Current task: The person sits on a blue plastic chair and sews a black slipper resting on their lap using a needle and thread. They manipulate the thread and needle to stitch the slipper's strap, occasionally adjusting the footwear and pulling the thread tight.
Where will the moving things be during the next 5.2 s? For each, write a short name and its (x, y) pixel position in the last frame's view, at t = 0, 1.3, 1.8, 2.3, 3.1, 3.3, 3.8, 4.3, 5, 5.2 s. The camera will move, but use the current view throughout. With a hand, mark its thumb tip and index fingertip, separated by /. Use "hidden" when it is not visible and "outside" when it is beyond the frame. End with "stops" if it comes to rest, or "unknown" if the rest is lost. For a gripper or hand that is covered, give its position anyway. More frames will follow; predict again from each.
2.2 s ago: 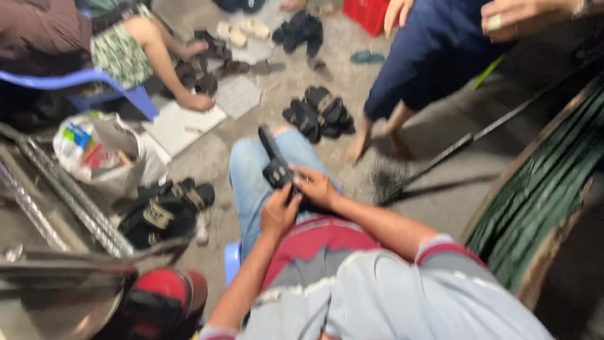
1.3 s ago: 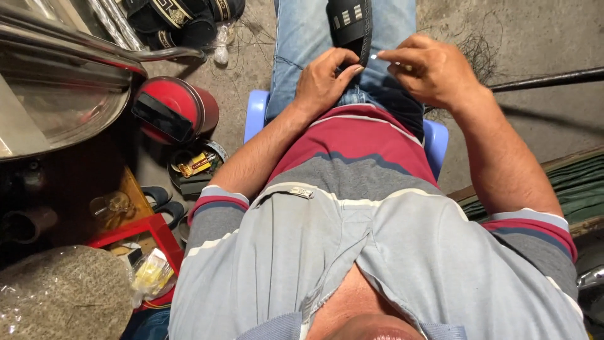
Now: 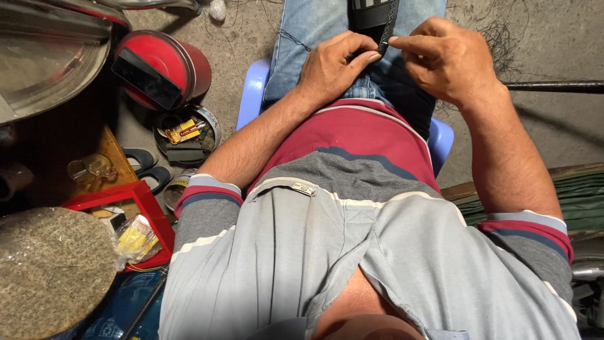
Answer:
black slipper with gray stripes: (375, 14) (372, 17) (375, 23) (377, 29) (377, 26) (373, 21) (368, 18) (369, 10) stops
sewing awl needle with brass handle: (393, 44) (390, 56) (388, 56) (385, 55) (428, 52) (419, 52) (387, 55) (396, 54) (409, 53) (407, 52)
black sewing thread: (294, 40) hidden hidden hidden hidden hidden (363, 54) (367, 56) (373, 57) (377, 49)
left hand: (376, 55)/(376, 50) (377, 64)/(379, 60) (381, 71)/(378, 75) (364, 58)/(358, 40) (366, 57)/(383, 27) (363, 71)/(378, 30) (362, 46)/(355, 37) (357, 52)/(364, 53) (368, 58)/(367, 45) (360, 52)/(370, 47)
right hand: (410, 54)/(393, 39) (395, 64)/(389, 51) (397, 64)/(407, 65) (394, 61)/(387, 52) (402, 52)/(403, 51) (391, 56)/(399, 63) (366, 56)/(373, 53) unknown

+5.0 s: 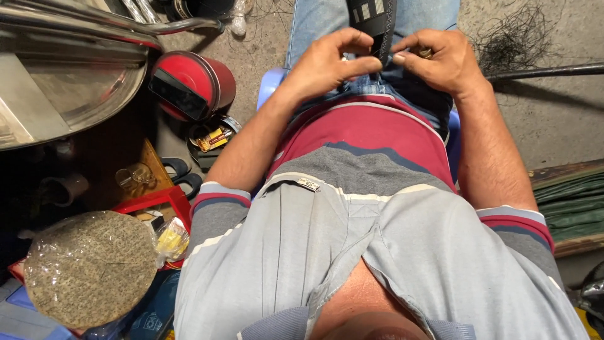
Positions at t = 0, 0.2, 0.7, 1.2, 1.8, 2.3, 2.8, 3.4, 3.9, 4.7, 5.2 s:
black slipper with gray stripes: (374, 16) (380, 16) (372, 22) (378, 14) (377, 21) (376, 28) (384, 24) (393, 32) (392, 42) outside outside
sewing awl needle with brass handle: (423, 52) (421, 51) (409, 48) (396, 45) (394, 51) (393, 50) (396, 50) (400, 50) (445, 47) (471, 16) outside
black sewing thread: (385, 59) (389, 51) (338, 29) (302, 34) (304, 46) hidden hidden hidden hidden (403, 17) (404, 20)
left hand: (377, 60)/(377, 47) (372, 55)/(382, 48) (314, 17)/(321, 17) (378, 56)/(376, 42) (385, 60)/(385, 55) (386, 61)/(387, 58) (384, 67)/(390, 64) (382, 60)/(382, 41) (386, 44)/(409, 14) (389, 38)/(393, 14) (394, 32)/(393, 16)
right hand: (397, 57)/(398, 49) (396, 56)/(400, 55) (438, 9)/(440, 12) (414, 52)/(398, 42) (409, 58)/(397, 46) (405, 53)/(396, 46) (408, 62)/(400, 56) (408, 56)/(401, 45) (450, 67)/(447, 36) (442, 12)/(443, 32) (419, 34)/(416, 24)

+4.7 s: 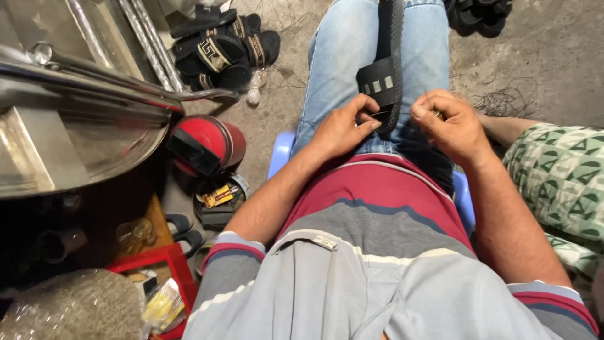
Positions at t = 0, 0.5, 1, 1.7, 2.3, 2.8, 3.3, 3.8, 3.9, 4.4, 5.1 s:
black slipper with gray stripes: (385, 71) (391, 57) (380, 77) (381, 74) (388, 69) (381, 81) (379, 79) (378, 64) (375, 70) stops
sewing awl needle with brass handle: (436, 113) (491, 94) (553, 72) (423, 117) (412, 119) (402, 121) (394, 123) (393, 115) (392, 113) (389, 112) (384, 110)
black sewing thread: (385, 112) (386, 115) (382, 124) (396, 116) (400, 114) (350, 115) hidden hidden hidden hidden hidden
left hand: (375, 126)/(377, 109) (379, 123)/(377, 112) (368, 132)/(374, 125) (384, 124)/(378, 108) (380, 122)/(385, 117) (303, 105)/(320, 88) (384, 122)/(382, 118) (381, 119)/(382, 115) (382, 111)/(379, 110) (382, 122)/(381, 119) (366, 121)/(365, 119)
right hand: (414, 110)/(417, 123) (398, 124)/(396, 117) (561, 55)/(544, 50) (408, 115)/(403, 110) (415, 112)/(413, 107) (414, 131)/(404, 118) (414, 131)/(406, 118) (410, 127)/(400, 116) (413, 119)/(408, 110) (396, 121)/(400, 121) (391, 117)/(394, 116)

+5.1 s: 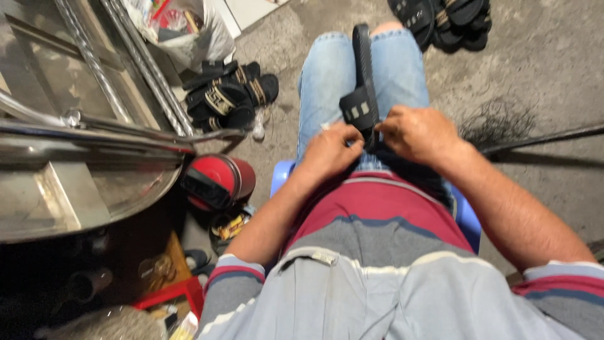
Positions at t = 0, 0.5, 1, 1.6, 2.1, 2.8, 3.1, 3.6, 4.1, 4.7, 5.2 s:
black slipper with gray stripes: (362, 94) (370, 100) (364, 99) (368, 92) (367, 101) (363, 108) (362, 109) (364, 100) stops
sewing awl needle with brass handle: (378, 128) (386, 133) (383, 130) (424, 120) (417, 121) (503, 91) (534, 77) (398, 131) (404, 135) (418, 102) (384, 131)
black sewing thread: hidden hidden hidden (403, 126) (382, 131) (366, 138) (370, 140) (378, 137) (375, 138) (348, 129) hidden
left hand: (363, 141)/(362, 139) (364, 136)/(367, 129) (365, 145)/(350, 136) (376, 128)/(386, 107) (366, 148)/(360, 137) (350, 139)/(357, 143) (356, 155)/(362, 149) (356, 156)/(364, 156) (366, 144)/(367, 137) (246, 107)/(247, 108) (364, 142)/(362, 130)
right hand: (386, 134)/(390, 133) (397, 135)/(394, 136) (394, 134)/(383, 133) (446, 126)/(422, 118) (396, 130)/(400, 131) (391, 120)/(390, 112) (428, 109)/(423, 93) (388, 138)/(387, 135) (387, 138)/(386, 134) (419, 112)/(405, 102) (397, 139)/(386, 129)

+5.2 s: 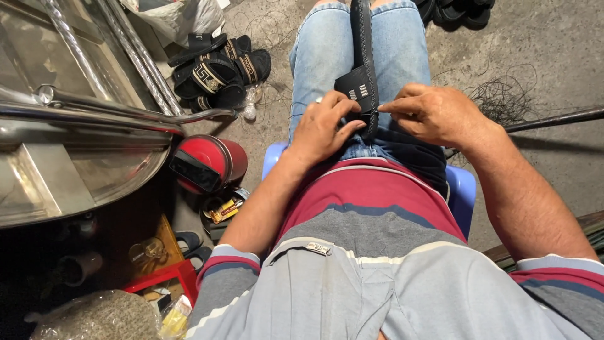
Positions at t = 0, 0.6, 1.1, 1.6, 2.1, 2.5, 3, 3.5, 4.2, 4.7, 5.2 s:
sewing awl needle with brass handle: (381, 110) (384, 113) (382, 113) (382, 112) (391, 109) (387, 105) (408, 101) (432, 96) (418, 99) hidden hidden
black sewing thread: hidden hidden hidden hidden hidden hidden hidden (406, 103) (385, 108) (369, 115) (372, 121)
left hand: (360, 123)/(359, 109) (376, 124)/(379, 119) (374, 126)/(377, 120) (359, 132)/(358, 132) (359, 123)/(364, 114) (367, 131)/(354, 121) (364, 127)/(366, 109) (370, 103)/(380, 79) (370, 133)/(363, 119) (365, 112)/(357, 105) (354, 130)/(362, 123)
right hand: (395, 119)/(384, 109) (395, 121)/(392, 122) (396, 122)/(386, 113) (385, 115)/(384, 110) (396, 115)/(385, 112) (392, 110)/(388, 114) (393, 113)/(395, 119) (437, 113)/(427, 90) (398, 109)/(397, 102) (379, 109)/(376, 102) (572, 51)/(578, 26)

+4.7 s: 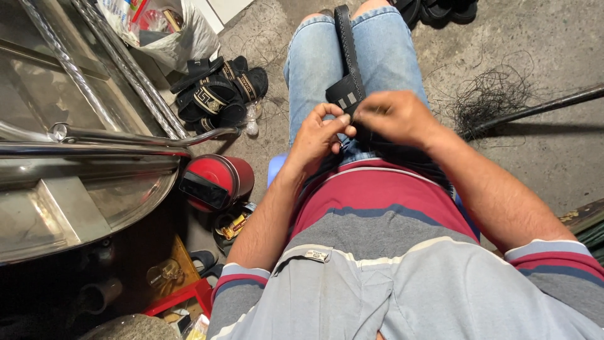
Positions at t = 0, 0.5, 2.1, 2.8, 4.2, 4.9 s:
black slipper with gray stripes: (348, 80) (348, 88) (348, 93) (345, 87) (336, 85) (338, 87)
sewing awl needle with brass handle: hidden hidden hidden (393, 113) (362, 102) (361, 108)
black sewing thread: (353, 120) (356, 125) (347, 123) (392, 135) hidden hidden
left hand: (348, 117)/(341, 112) (341, 135)/(348, 128) (293, 122)/(295, 102) (360, 130)/(350, 122) (327, 124)/(329, 113) (353, 124)/(352, 120)
right hand: (361, 113)/(358, 107) (535, 38)/(536, 14) unknown

